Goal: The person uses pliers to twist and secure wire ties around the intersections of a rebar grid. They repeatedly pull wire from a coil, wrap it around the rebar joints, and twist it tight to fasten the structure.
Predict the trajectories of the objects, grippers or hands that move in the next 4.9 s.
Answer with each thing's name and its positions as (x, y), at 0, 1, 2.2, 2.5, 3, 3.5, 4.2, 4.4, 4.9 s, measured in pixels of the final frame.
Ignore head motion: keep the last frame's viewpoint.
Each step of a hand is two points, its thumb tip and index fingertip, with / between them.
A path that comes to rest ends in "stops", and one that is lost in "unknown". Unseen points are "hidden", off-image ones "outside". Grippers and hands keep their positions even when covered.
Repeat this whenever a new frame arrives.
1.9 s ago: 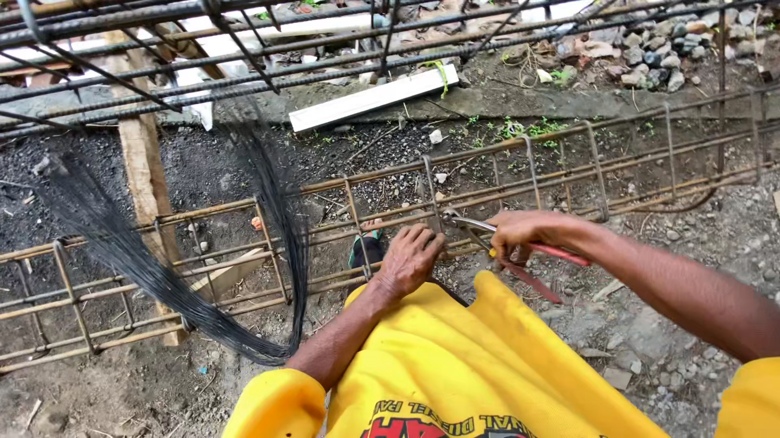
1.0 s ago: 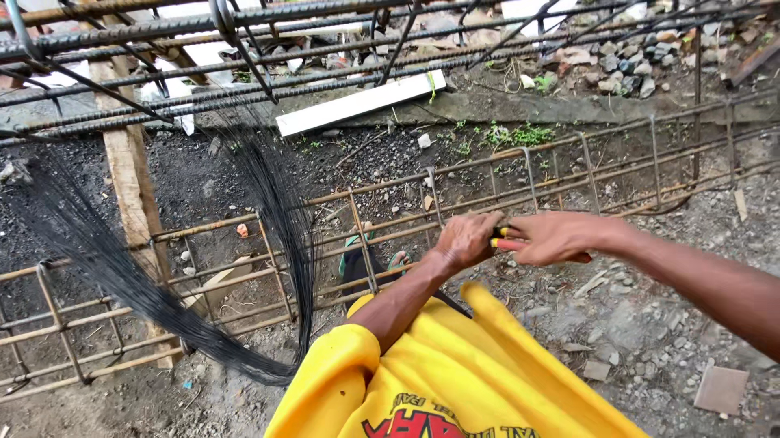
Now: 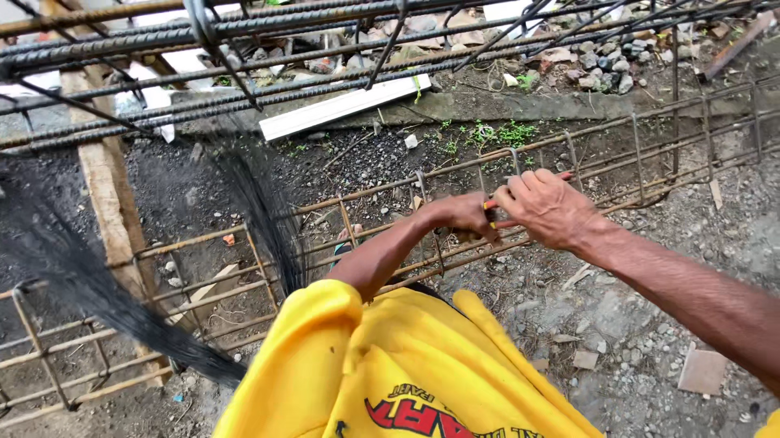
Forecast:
red-handled pliers: (497, 214) (515, 235) (508, 253) (503, 267) (513, 250) (518, 249) (513, 267) (512, 272) (509, 286)
left hand: (498, 246)/(485, 239) (511, 258)/(496, 244) (506, 272)/(510, 244) (491, 271)/(480, 262) (495, 250)/(489, 249) (511, 266)/(491, 252) (517, 276)/(489, 268) (514, 273)/(489, 267) (489, 302)/(529, 261)
right hand: (524, 210)/(515, 194) (532, 247)/(537, 219) (511, 271)/(530, 284) (507, 293)/(518, 298) (537, 271)/(529, 263) (523, 289)/(543, 251) (515, 293)/(525, 295) (519, 294)/(519, 290) (505, 307)/(514, 322)

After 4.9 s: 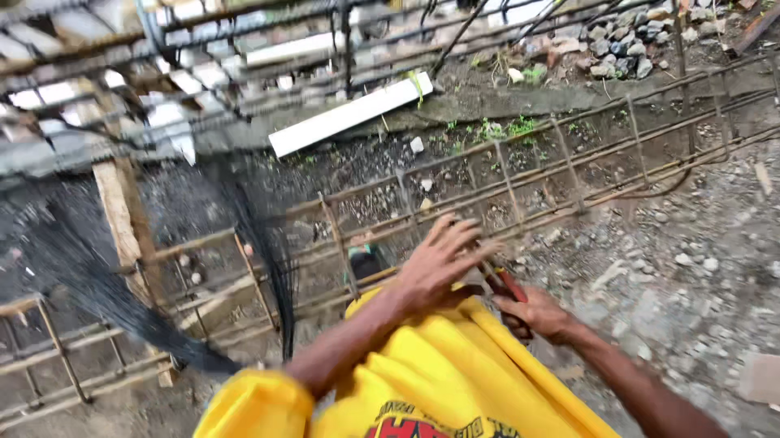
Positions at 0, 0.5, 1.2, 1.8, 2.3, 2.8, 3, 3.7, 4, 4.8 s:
red-handled pliers: (497, 277) (501, 276) (581, 253) (489, 237) (503, 219) (466, 200) (449, 181) (457, 188) (428, 174) (424, 169)
piece of thin tie wire: hidden (469, 255) (465, 265) (452, 226) (400, 174) (400, 172) (397, 172) (396, 183) (396, 170) (398, 166)
left hand: (471, 293)/(502, 247) (479, 247)/(476, 238) (454, 261)/(457, 253) (447, 222)/(448, 220) (402, 172)/(396, 187) (408, 174)/(399, 182) (402, 176)/(391, 192) (387, 174)/(387, 187) (391, 171)/(390, 176) (387, 164)/(383, 159)
right hand: (493, 299)/(503, 314) (500, 299)/(501, 299) (563, 251)/(553, 280) (473, 239)/(474, 255) (485, 219)/(485, 233) (466, 215)/(461, 198) (445, 195)/(437, 182) (441, 193)/(422, 176) (432, 184)/(420, 169) (423, 178)/(418, 170)

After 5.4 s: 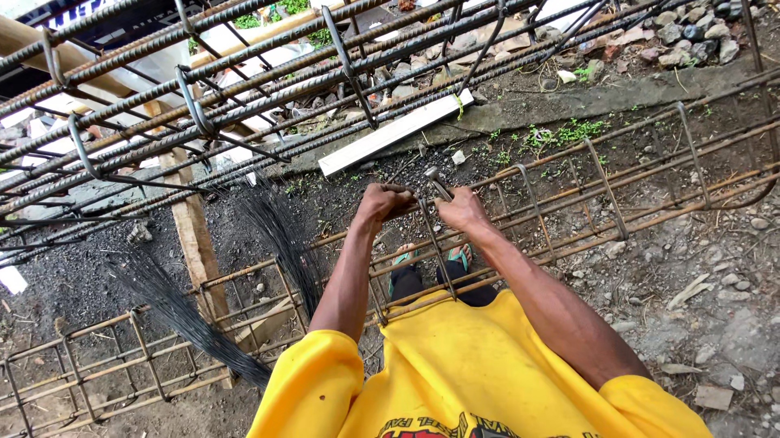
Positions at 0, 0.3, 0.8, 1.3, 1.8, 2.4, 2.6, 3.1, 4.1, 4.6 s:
red-handled pliers: (446, 196) (464, 230) (443, 198) (451, 178) (429, 177) (455, 200) (492, 187) (491, 170) (466, 180) (466, 166)
left hand: (409, 195)/(410, 192) (418, 201)/(416, 196) (419, 191)/(417, 193) (429, 208)/(417, 197) (428, 203)/(413, 191) (425, 194)/(421, 197) (420, 190)/(420, 191) (423, 190)/(422, 188) (452, 213)/(450, 182) (459, 195)/(456, 175)
right hand: (434, 208)/(439, 208) (437, 206)/(440, 217) (435, 207)/(443, 216) (441, 194)/(446, 196) (437, 192)/(443, 188) (417, 179)/(423, 185) (461, 186)/(465, 185) (498, 183)/(487, 181) (476, 195)/(486, 192) (494, 148)/(482, 134)

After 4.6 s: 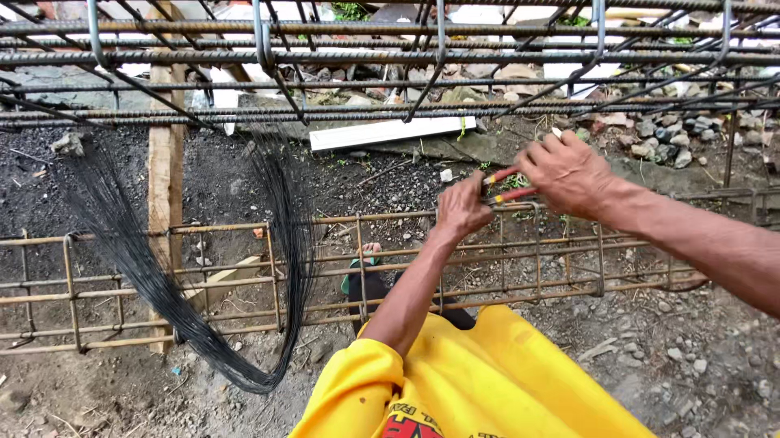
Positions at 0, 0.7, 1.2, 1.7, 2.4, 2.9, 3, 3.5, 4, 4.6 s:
red-handled pliers: (500, 187) (511, 194) (519, 191) (508, 191) (517, 197) (519, 196) (519, 201) (516, 337) (471, 363) (511, 384)
left hand: (479, 213)/(482, 192) (504, 207)/(502, 189) (504, 198)/(507, 184) (503, 201)/(504, 170) (511, 219)/(504, 194) (519, 199)/(504, 197) (523, 207)/(506, 201) (510, 333)/(504, 327) (462, 351)/(460, 348) (493, 361)/(497, 360)
right hand: (539, 180)/(532, 163) (536, 192)/(525, 165) (518, 213)/(551, 190) (531, 196)/(535, 182) (541, 216)/(544, 184) (546, 199)/(549, 199) (550, 209)/(556, 215) (532, 359)/(541, 364) (493, 386)/(484, 362) (527, 415)/(524, 366)

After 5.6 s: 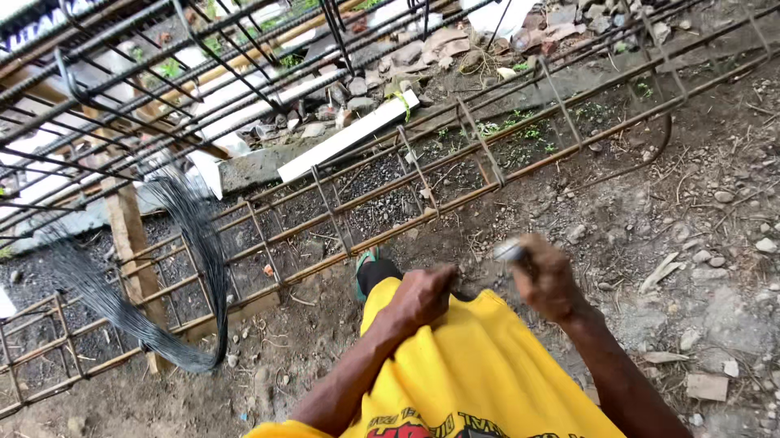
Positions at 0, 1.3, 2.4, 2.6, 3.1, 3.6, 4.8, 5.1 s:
red-handled pliers: (524, 259) (506, 252) (504, 267) (499, 264) (462, 231) (458, 237) (451, 241) (453, 243)
piece of thin tie wire: (458, 273) (414, 179) (471, 239) (455, 241) (415, 220) (423, 217) (432, 217) (434, 220)
left hand: (449, 284)/(450, 284) (415, 176)/(405, 192) (466, 225)/(471, 239) (449, 221)/(461, 238) (414, 222)/(415, 231) (419, 208)/(419, 212) (435, 214)/(419, 216) (426, 212)/(427, 211)
right hand: (505, 261)/(503, 256) (484, 242)/(484, 245) (476, 258)/(475, 266) (475, 264)/(474, 263) (450, 230)/(448, 229) (438, 231)/(438, 231) (431, 224)/(432, 227) (428, 222)/(428, 225)

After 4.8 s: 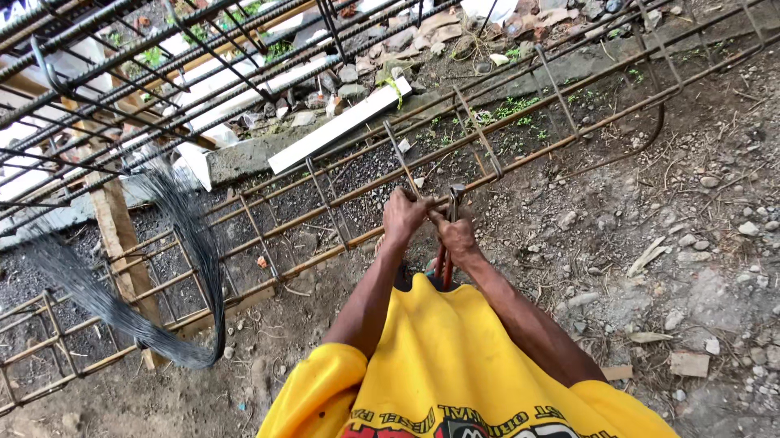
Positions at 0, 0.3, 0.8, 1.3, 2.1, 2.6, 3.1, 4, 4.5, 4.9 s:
red-handled pliers: (450, 231) (452, 233) (449, 214) (444, 226) (444, 250) (434, 249) (484, 263) (463, 263) stops
piece of thin tie wire: (430, 207) (432, 210) (430, 208) (424, 212) (427, 218) (422, 220) (427, 230) (426, 223) stops
left hand: (433, 204)/(417, 206) (424, 202)/(424, 201) (432, 205)/(425, 217) (426, 207)/(423, 210) (430, 202)/(422, 208) (427, 204)/(423, 209) (430, 237)/(418, 232) (421, 235)/(426, 235) (453, 215)/(447, 230) (463, 220)/(460, 230)
right hand: (430, 214)/(431, 217) (427, 213)/(426, 215) (430, 214)/(430, 217) (424, 225)/(434, 223) (424, 236)/(430, 248) (416, 238)/(416, 247) (455, 248)/(462, 247) (446, 262)/(445, 260) (448, 286)/(452, 279) (468, 282)/(471, 274)

